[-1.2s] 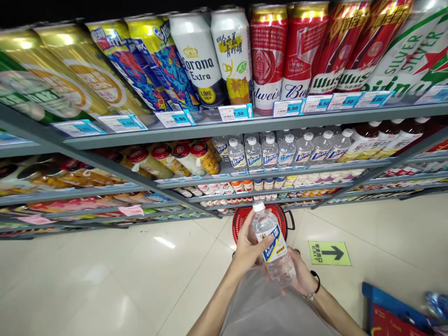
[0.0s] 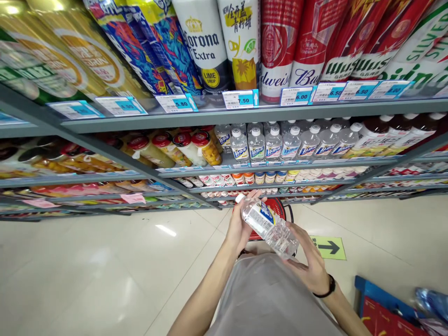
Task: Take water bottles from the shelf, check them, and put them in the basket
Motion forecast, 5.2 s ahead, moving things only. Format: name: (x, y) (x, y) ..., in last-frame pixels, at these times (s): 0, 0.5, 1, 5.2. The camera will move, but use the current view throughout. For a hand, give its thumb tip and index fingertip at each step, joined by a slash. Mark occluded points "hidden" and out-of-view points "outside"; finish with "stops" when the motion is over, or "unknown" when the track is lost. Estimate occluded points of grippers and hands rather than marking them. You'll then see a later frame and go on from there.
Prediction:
left hand: (244, 198)/(255, 191) (238, 200)/(250, 192) (250, 205)/(254, 195) (236, 182)/(235, 177)
right hand: (284, 255)/(290, 230) (284, 248)/(290, 224) (295, 235)/(274, 255) unknown

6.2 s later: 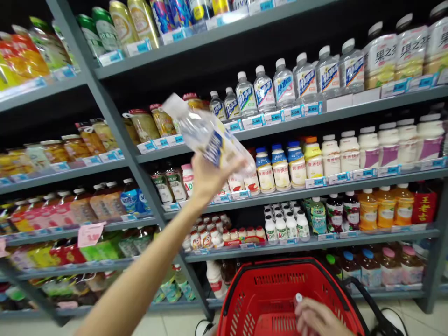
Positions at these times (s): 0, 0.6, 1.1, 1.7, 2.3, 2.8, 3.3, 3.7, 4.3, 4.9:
clear water bottle with blue and yellow label: (209, 138) (272, 283) (275, 288) (274, 290) (274, 286) (277, 279) (272, 279) (272, 279) (278, 283) (288, 286)
left hand: (246, 159)/(229, 147) (275, 280)/(273, 274) (270, 282)/(272, 271) (270, 291)/(269, 265) (265, 279)/(263, 257) (261, 266)/(265, 258) (250, 259)/(262, 259) (251, 261)/(260, 259) (260, 265)/(264, 269) (267, 280)/(273, 279)
right hand: (298, 307)/(291, 314) (286, 292)/(278, 309) (286, 307)/(287, 303) (285, 318)/(290, 294) (290, 295)/(285, 311) (295, 282)/(286, 306) (299, 308)/(292, 281) (297, 310)/(295, 276) (305, 274)/(296, 302) (299, 300)/(304, 287)

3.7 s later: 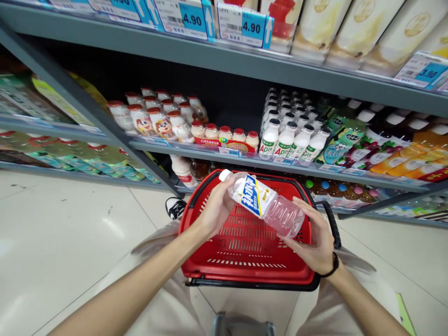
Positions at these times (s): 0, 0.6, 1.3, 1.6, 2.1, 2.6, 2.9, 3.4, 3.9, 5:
clear water bottle with blue and yellow label: (265, 203) (268, 206) (278, 213) (280, 216) (276, 212) (268, 208) (264, 212) (261, 214) (247, 227) (267, 213)
left hand: (236, 175)/(249, 175) (247, 182)/(248, 186) (249, 197)/(257, 198) (253, 196)/(255, 197) (247, 196)/(245, 211) (240, 186)/(236, 208) (239, 180)/(233, 200) (244, 194)/(233, 209) (251, 216)/(245, 215) (269, 208)/(266, 204)
right hand: (284, 235)/(303, 210) (304, 205)/(281, 225) (297, 233)/(308, 221) (299, 242)/(316, 205) (312, 207)/(308, 228) (298, 216)/(293, 225) (282, 243)/(291, 223) (280, 237)/(276, 209) (296, 239)/(298, 224) (311, 221)/(304, 220)

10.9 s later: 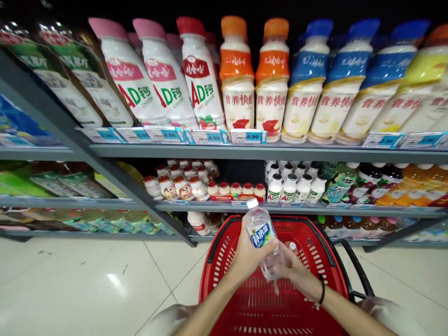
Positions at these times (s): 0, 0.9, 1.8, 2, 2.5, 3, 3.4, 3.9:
clear water bottle with blue and green label: (265, 239) (281, 243) (271, 233) (267, 237) (258, 241) (259, 244) stops
left hand: (277, 241)/(258, 217) (279, 240)/(273, 222) (262, 221)/(260, 208) (260, 217)/(260, 205) (248, 207)/(253, 208) (249, 208)/(254, 210) (245, 206)/(253, 206) (248, 213)/(254, 211)
right hand: (273, 269)/(266, 248) (293, 241)/(273, 263) (293, 243)/(277, 249) (283, 254)/(280, 238) (279, 258)/(273, 242) (284, 247)/(270, 255) (277, 263)/(277, 240) (275, 268)/(284, 237)

